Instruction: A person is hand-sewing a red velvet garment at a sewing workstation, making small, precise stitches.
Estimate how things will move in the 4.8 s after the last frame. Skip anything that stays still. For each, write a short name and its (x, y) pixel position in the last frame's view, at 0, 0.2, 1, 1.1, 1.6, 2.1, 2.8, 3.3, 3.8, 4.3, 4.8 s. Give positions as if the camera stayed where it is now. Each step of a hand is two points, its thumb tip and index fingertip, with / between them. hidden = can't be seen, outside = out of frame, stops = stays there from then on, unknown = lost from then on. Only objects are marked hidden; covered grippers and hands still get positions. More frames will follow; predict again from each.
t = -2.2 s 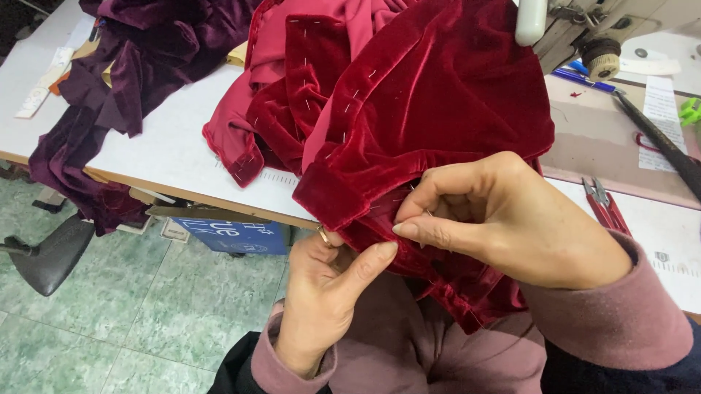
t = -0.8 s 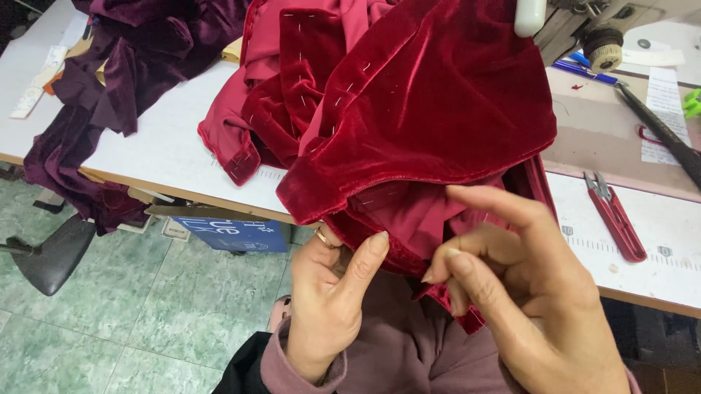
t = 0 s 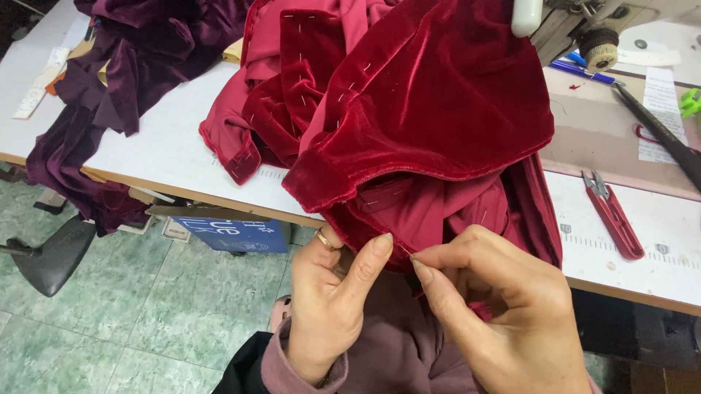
left hand: (386, 239)/(395, 236) (388, 243)/(391, 231) (383, 242)/(391, 230) (384, 243)/(390, 233) (384, 242)/(390, 234) (384, 244)/(392, 234) (386, 244)/(388, 247) (388, 246)/(393, 240) stops
right hand: (419, 269)/(413, 273) (420, 268)/(413, 272) (425, 271)/(415, 274) (425, 270)/(416, 273) (426, 272)/(415, 271) (426, 271)/(416, 269) (427, 272)/(417, 274) (425, 270)/(417, 270) (428, 263)/(420, 268) (439, 264)/(416, 254) (440, 273)/(423, 263)

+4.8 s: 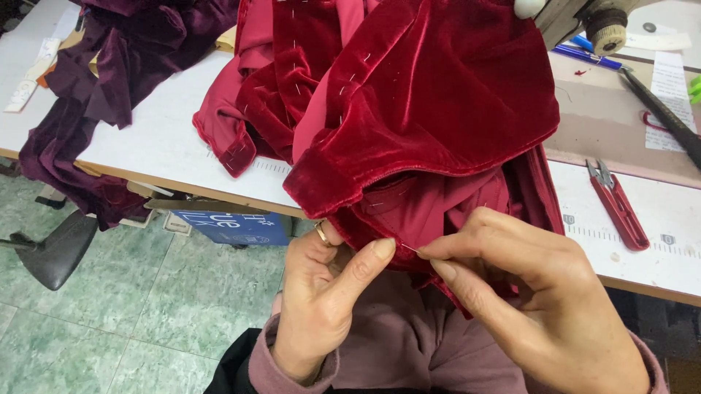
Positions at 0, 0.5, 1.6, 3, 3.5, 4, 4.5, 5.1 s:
left hand: (388, 242)/(393, 240) (388, 245)/(395, 240) (387, 241)/(391, 246) (388, 242)/(393, 236) (387, 241)/(394, 236) (388, 242)/(390, 245) (390, 245)/(395, 247) (396, 250)/(395, 260)

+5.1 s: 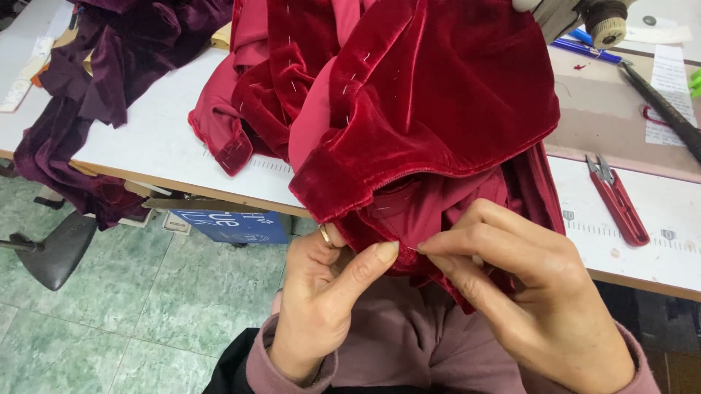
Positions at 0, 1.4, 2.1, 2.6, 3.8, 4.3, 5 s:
red velvet garment: (388, 124) (389, 127) (380, 125) (374, 128) (375, 131) (378, 127) (385, 128)
threaded sewing needle: (413, 248) (419, 256) (399, 258) hidden hidden hidden hidden
left hand: (393, 246)/(392, 257) (401, 257)/(347, 290) (390, 252)/(391, 250) (363, 236)/(360, 234) (384, 251)/(391, 225) (395, 248)/(401, 227) (395, 241)/(401, 230)
right hand: (439, 256)/(419, 253) (441, 256)/(427, 263) (416, 268)/(404, 249) (518, 230)/(511, 231) (394, 230)/(382, 219) (395, 236)/(406, 225) (406, 232)/(420, 215)

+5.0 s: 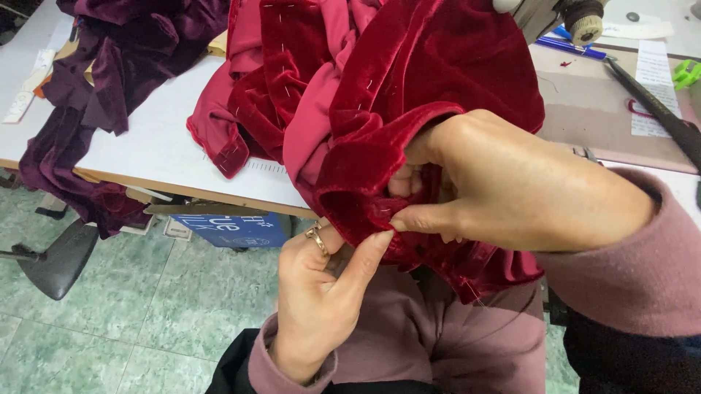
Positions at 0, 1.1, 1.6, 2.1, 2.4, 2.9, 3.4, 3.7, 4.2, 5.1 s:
threaded sewing needle: hidden hidden hidden (381, 292) (461, 295) (525, 292) (422, 262) (403, 243) stops
left hand: (388, 233)/(394, 224) (374, 231)/(377, 224) (382, 233)/(380, 221) (383, 231)/(366, 254) (379, 228)/(365, 250) (375, 225)/(363, 252) (378, 231)/(372, 243) (379, 235)/(380, 235) (381, 235)/(378, 235) (378, 239)/(377, 243)
right hand: (399, 225)/(412, 209) (389, 235)/(411, 243) (410, 251)/(418, 259) (386, 307)/(379, 300) (474, 314)/(460, 295) (527, 295)/(545, 278) (429, 276)/(428, 276) (424, 270)/(411, 259) (419, 267)/(408, 261) (418, 267)/(405, 259)

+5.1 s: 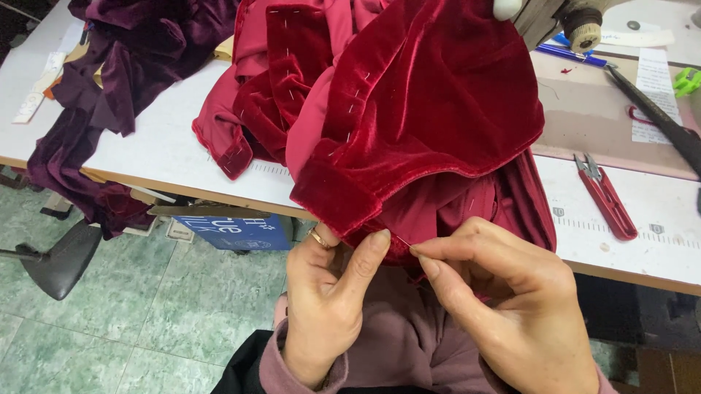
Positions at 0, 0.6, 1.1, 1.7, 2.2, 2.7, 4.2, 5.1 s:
left hand: (382, 237)/(381, 240) (383, 237)/(386, 239) (385, 234)/(384, 241) (383, 236)/(387, 235) (383, 238)/(386, 224) (381, 231)/(382, 236) (387, 236)/(389, 223) (390, 237)/(398, 230)
right hand: (421, 264)/(409, 256) (424, 261)/(413, 256) (425, 265)/(415, 257) (422, 258)/(413, 254) (421, 251)/(413, 253) (430, 257)/(421, 264) stops

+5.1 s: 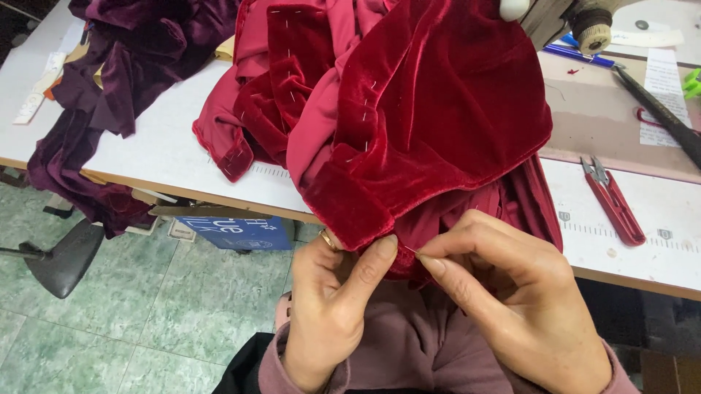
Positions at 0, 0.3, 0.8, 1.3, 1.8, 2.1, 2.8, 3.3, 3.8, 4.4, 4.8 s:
left hand: (392, 243)/(400, 236) (395, 246)/(408, 237) (395, 247)/(402, 252) (390, 246)/(397, 240) (389, 247)/(393, 241) (387, 248)/(388, 247) (383, 246)/(385, 238) stops
right hand: (425, 264)/(421, 268) (433, 261)/(422, 264) (440, 263)/(420, 259) (435, 265)/(424, 263) (436, 262)/(423, 258) (435, 265)/(421, 256) (429, 271)/(410, 254) (433, 272)/(428, 273) stops

